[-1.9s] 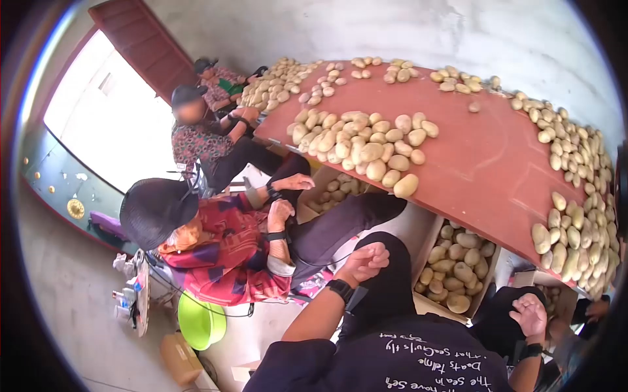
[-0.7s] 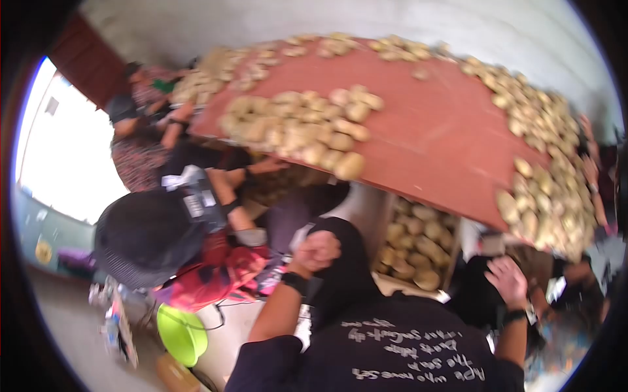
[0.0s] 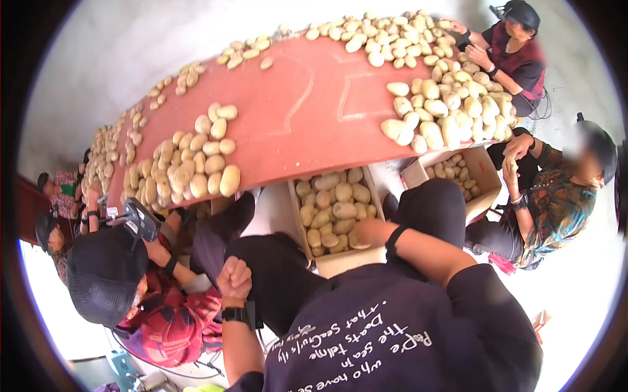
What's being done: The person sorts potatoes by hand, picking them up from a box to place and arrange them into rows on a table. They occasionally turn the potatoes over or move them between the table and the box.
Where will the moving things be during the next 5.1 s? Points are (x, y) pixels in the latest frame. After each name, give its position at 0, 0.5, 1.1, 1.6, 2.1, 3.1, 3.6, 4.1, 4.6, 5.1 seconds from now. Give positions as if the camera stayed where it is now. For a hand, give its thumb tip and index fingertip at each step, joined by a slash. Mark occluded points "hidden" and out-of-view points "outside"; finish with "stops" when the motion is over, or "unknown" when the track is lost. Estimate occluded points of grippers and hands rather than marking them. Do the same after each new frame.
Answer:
large oval potato: hidden (360, 227) (375, 133) stops
right hand: (364, 241)/(362, 234) (359, 233)/(357, 214) (375, 153)/(385, 133) (352, 200)/(352, 194) (347, 212)/(349, 205) (341, 147)/(339, 139) (342, 173)/(336, 162) (336, 242)/(330, 237) (327, 226)/(321, 218) (326, 217)/(327, 203)

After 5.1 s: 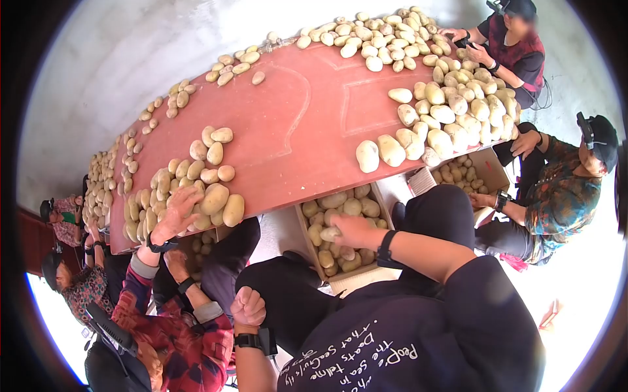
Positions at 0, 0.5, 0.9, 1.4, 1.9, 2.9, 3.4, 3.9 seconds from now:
oblong yellow potato: (331, 233) (345, 160) stops
right hand: (337, 240)/(337, 226) (349, 173)/(347, 160) (344, 248)/(341, 247) (319, 242)/(313, 238) (324, 246)/(322, 243) (327, 181)/(330, 164) (335, 226)/(330, 223) (334, 222)/(329, 218)

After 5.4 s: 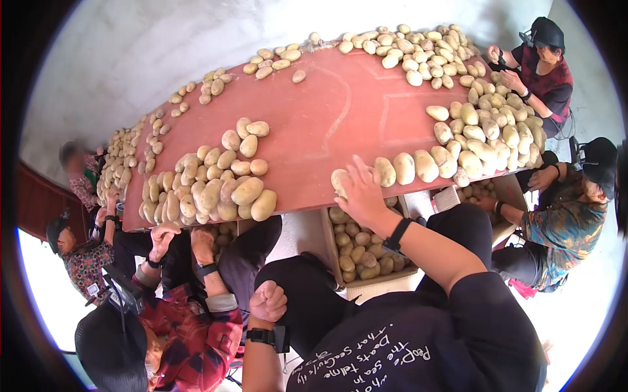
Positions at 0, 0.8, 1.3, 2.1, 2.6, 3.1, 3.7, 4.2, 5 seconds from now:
slender tan potato: hidden hidden hidden (350, 220) (313, 212) (326, 182) stops
rounded tan potato: hidden hidden hidden hidden hidden hidden hidden (333, 236) (304, 192)
left hand: (261, 295)/(266, 296) (262, 291)/(266, 295) (259, 292)/(265, 295) (265, 280)/(274, 279) (317, 211)/(312, 207) (332, 193)/(317, 172) (330, 230)/(327, 224) (335, 231)/(334, 223) (307, 203)/(287, 175)
right hand: (340, 200)/(343, 176) (338, 193)/(339, 162) (331, 244)/(321, 236) (353, 226)/(357, 210) (370, 253)/(365, 244) (384, 259)/(382, 257) (380, 227)/(373, 218) (382, 231)/(381, 219) (392, 217)/(389, 205)

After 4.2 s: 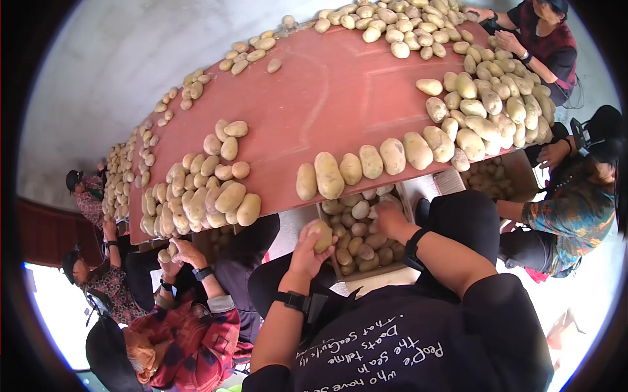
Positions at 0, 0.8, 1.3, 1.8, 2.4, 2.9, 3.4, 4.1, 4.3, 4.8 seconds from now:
rounded tan potato: (320, 236) (285, 192) stops
narrow oval potato: hidden hidden (339, 238) (259, 195) (265, 192) stops
left hand: (318, 232)/(319, 222) (287, 205)/(264, 177) (341, 247)/(331, 233) (267, 204)/(249, 194) (271, 205)/(257, 194) (254, 275)/(266, 256) (260, 296)/(276, 283) (267, 304)/(278, 289) (270, 304)/(280, 287) (286, 287)/(294, 291)
right hand: (377, 223)/(374, 210) (388, 205)/(385, 192) (346, 244)/(343, 225) (358, 252)/(353, 243) (359, 249)/(358, 245) (388, 258)/(391, 253) (379, 274)/(383, 268) (372, 283)/(377, 277) (375, 279)/(378, 273) (369, 273)/(374, 271)

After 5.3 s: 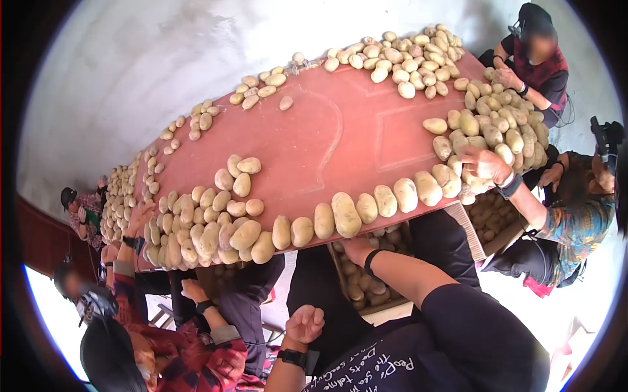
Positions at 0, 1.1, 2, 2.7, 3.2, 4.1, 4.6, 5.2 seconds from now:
smooth pale oval potato: hidden (388, 267) (427, 158) stops
round greenish potato: hidden (373, 287) (380, 271) (405, 157) stops
left hand: (292, 314)/(303, 322) (364, 290)/(381, 281) (362, 272)/(382, 256) (288, 299)/(303, 274) (297, 288)/(309, 266) (284, 275)/(300, 260) (274, 276)/(298, 262) (275, 290)/(299, 270)
right hand: (342, 245)/(341, 233) (390, 301)/(380, 279) (396, 267)/(383, 249) (417, 153)/(411, 145) (458, 239)/(456, 243) (420, 196)/(421, 195) (434, 210)/(435, 208) (439, 248)/(438, 246)

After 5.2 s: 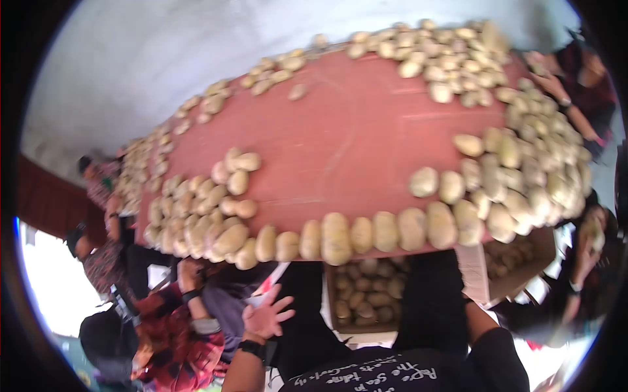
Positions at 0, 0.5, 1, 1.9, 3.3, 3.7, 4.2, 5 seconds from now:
small pale potato: hidden hidden hidden hidden hidden hidden (361, 280) (386, 198)
left hand: (247, 304)/(277, 287) (252, 311)/(279, 293) (258, 318)/(268, 309) (277, 262)/(284, 263) (248, 318)/(255, 320) (252, 316)/(260, 320) (254, 316)/(262, 321) (258, 318)/(268, 322)
right hand: (443, 282)/(443, 278) (483, 275)/(487, 257) (425, 270)/(427, 269) (289, 283)/(289, 276) (372, 309)/(376, 306) (368, 271)/(363, 260) (368, 286)/(366, 274) (394, 208)/(389, 181)

